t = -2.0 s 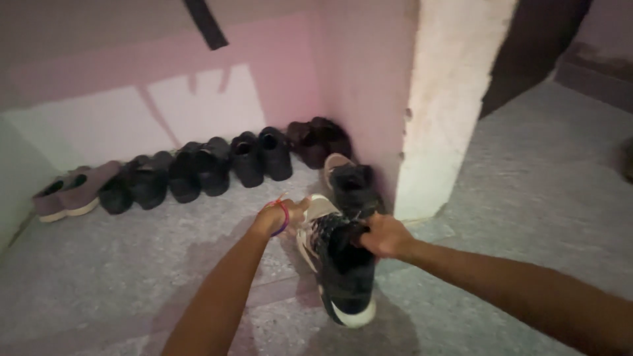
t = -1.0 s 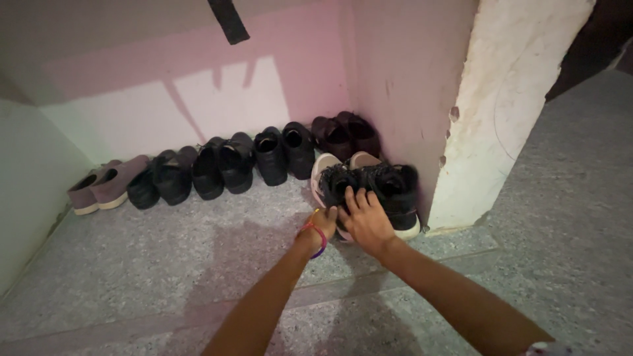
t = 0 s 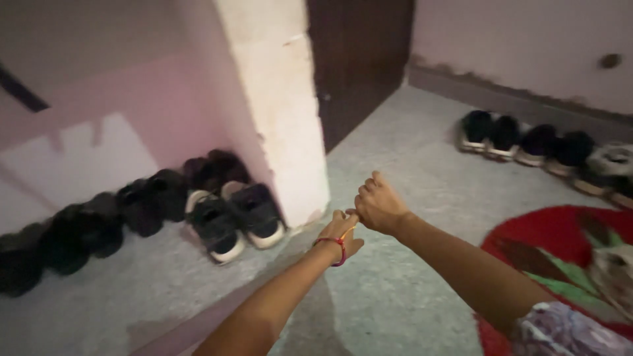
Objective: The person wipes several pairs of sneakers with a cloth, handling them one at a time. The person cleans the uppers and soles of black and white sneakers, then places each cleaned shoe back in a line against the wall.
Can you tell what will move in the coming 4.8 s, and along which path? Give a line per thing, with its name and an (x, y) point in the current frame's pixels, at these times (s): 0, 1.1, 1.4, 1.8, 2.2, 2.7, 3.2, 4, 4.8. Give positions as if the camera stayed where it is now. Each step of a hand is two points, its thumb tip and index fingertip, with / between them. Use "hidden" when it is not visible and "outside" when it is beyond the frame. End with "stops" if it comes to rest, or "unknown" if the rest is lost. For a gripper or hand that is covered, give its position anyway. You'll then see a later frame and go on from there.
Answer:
off-white cleaning cloth: (615, 277) (615, 277) (615, 277) (615, 277) (608, 280) (617, 264) outside (632, 228) (619, 254)
left hand: (359, 247)/(355, 214) (619, 311)/(632, 302) outside (580, 307)/(589, 301) (535, 273)/(548, 260) (566, 256)/(567, 237) (617, 265)/(607, 240) (619, 258)/(598, 234) (598, 251)/(578, 230)
right hand: (351, 212)/(368, 205) outside outside (620, 299)/(622, 277) (613, 302)/(611, 286) (592, 262)/(610, 249) outside outside (622, 231)/(629, 216)

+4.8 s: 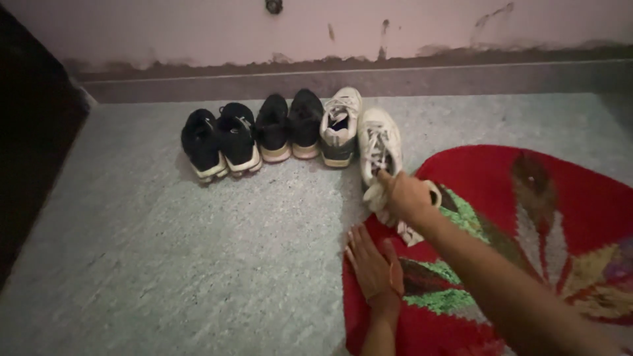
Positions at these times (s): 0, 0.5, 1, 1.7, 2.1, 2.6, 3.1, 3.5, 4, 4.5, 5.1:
off-white cleaning cloth: (398, 210) (397, 296) (338, 295) (345, 279) (337, 294) (316, 263) (326, 272) (337, 242) (347, 322) (313, 256) (332, 228)
white sneaker with dark heel: (380, 153) (349, 254) (315, 263) (322, 258) (321, 261) (336, 299) (327, 289) (323, 286) (319, 290) (307, 316) (311, 303)
left hand: (385, 241)/(359, 226) (293, 268)/(266, 262) (301, 290)/(256, 291) (318, 278)/(322, 284) (299, 274)/(305, 290) (293, 289)/(284, 301) (335, 318)/(316, 304) (321, 323)/(317, 310) (307, 313)/(294, 315) (289, 319)/(272, 311) (296, 318)/(276, 311)
right hand: (387, 198)/(383, 177) (385, 324)/(371, 293) (351, 345)/(339, 298) (345, 321)/(351, 300) (341, 330)/(342, 314) (323, 295)/(332, 243) (310, 311)/(314, 272) (329, 253)/(347, 235) outside (306, 309)/(305, 286) (343, 256)/(347, 244)

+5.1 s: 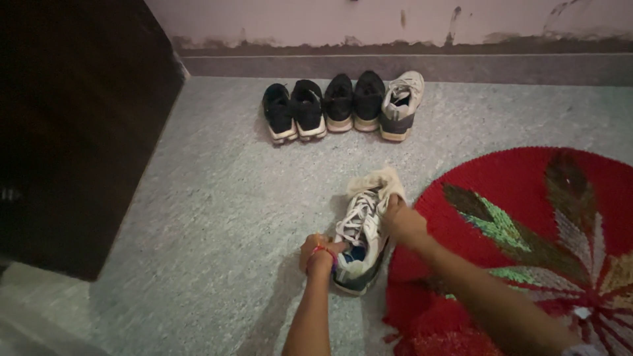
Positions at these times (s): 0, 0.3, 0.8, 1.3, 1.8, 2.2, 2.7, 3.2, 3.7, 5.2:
off-white cleaning cloth: (381, 188) (389, 224) (367, 195) (343, 243) (408, 208) (418, 208) (348, 232) (388, 221) (350, 163) (401, 187)
white sneaker with dark heel: (361, 237) (357, 229) (354, 229) (385, 217) (364, 241) (355, 245) (369, 245) (351, 233) (391, 237) (424, 242)
left hand: (347, 247)/(329, 242) (340, 247)/(325, 242) (327, 227)/(324, 231) (339, 250)/(333, 233) (338, 254)/(336, 235) (327, 260)/(314, 223) (309, 269)/(296, 260) (312, 236)/(303, 236) (344, 192)/(338, 179) (399, 216)/(393, 195)
right hand: (390, 208)/(394, 201) (376, 255)/(388, 243) (385, 196)/(376, 184) (357, 257)/(347, 237) (418, 234)/(422, 193) (370, 227)/(378, 199) (320, 272)/(316, 245) (377, 259)/(368, 233) (358, 176)/(357, 150) (407, 193)/(408, 190)

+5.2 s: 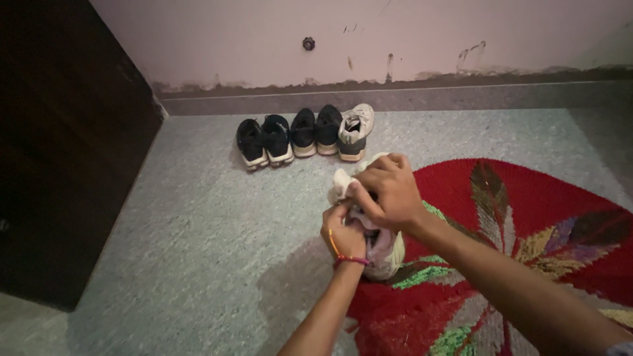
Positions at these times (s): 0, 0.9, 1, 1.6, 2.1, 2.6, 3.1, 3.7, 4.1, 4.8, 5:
off-white cleaning cloth: (349, 184) (411, 185) (413, 186) (385, 181) (405, 197) (348, 183) (383, 254) (371, 268) (365, 252) (356, 269) (380, 242)
white sneaker with dark heel: (378, 235) (393, 228) (391, 227) (375, 230) (369, 223) (371, 233) (359, 217) (334, 234) (322, 258) (324, 264) (323, 265)
left hand: (357, 217)/(351, 199) (378, 209)/(390, 189) (376, 206)/(386, 190) (351, 202)/(356, 182) (347, 202)/(345, 182) (339, 193)/(329, 187) (332, 195)/(329, 175) (295, 207)/(296, 211) (289, 239)/(276, 238) (277, 271)/(272, 279) (275, 271)/(268, 276)
right hand: (353, 188)/(355, 187) (395, 164)/(393, 167) (394, 164)/(393, 165) (390, 197)/(392, 181) (413, 179)/(415, 170) (348, 196)/(347, 173) (390, 263)/(386, 234) (376, 275)/(375, 255) (356, 248)/(368, 235) (369, 265)/(376, 250) (393, 227)/(409, 217)

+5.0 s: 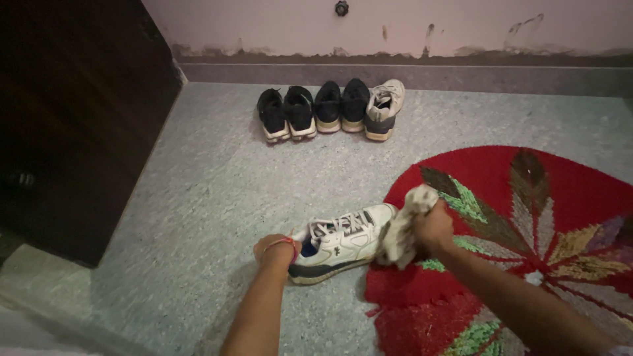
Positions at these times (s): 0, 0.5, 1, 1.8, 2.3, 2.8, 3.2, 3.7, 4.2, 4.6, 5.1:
white sneaker with dark heel: (341, 244) (347, 246) (345, 253) (342, 247) (339, 250) (329, 240) (321, 203) (333, 208) (391, 281) (380, 274) (392, 241)
left hand: (293, 247)/(285, 252) (303, 245)/(303, 247) (311, 272)/(310, 264) (330, 242)/(318, 240) (326, 222)/(312, 232) (297, 212)/(287, 226) (269, 203)/(286, 209) (272, 196)/(279, 199) (343, 227)/(336, 225) (354, 252)/(337, 247) (359, 226)/(336, 203)
right hand: (417, 211)/(434, 202) (341, 260)/(362, 275) (343, 273)/(354, 272) (378, 246)/(383, 244) (342, 231)/(339, 241) (340, 223)/(338, 229) (362, 205)/(362, 214) (418, 187)/(405, 196) (386, 232)/(388, 236) (409, 308)/(381, 251) (418, 268)/(420, 214)

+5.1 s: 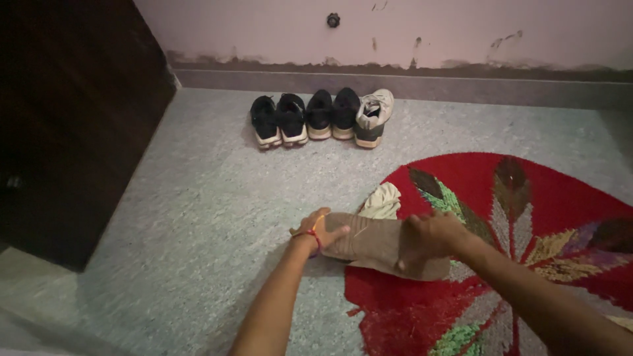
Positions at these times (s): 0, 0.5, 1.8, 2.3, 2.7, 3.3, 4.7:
white sneaker with dark heel: (381, 245) (377, 267) (353, 255) (361, 253) (363, 249) (369, 234) (333, 224)
left hand: (349, 231)/(327, 208) (349, 272)/(340, 255) (315, 224)/(300, 219) (334, 283)/(323, 266) (325, 244)/(323, 239) (365, 231)/(353, 224) (322, 232)/(314, 232)
right hand: (406, 272)/(408, 219) (389, 291)/(388, 237) (393, 253)/(365, 232) (335, 279)/(365, 294) (354, 269)/(362, 286) (384, 251)/(391, 240) (334, 222)/(340, 232)

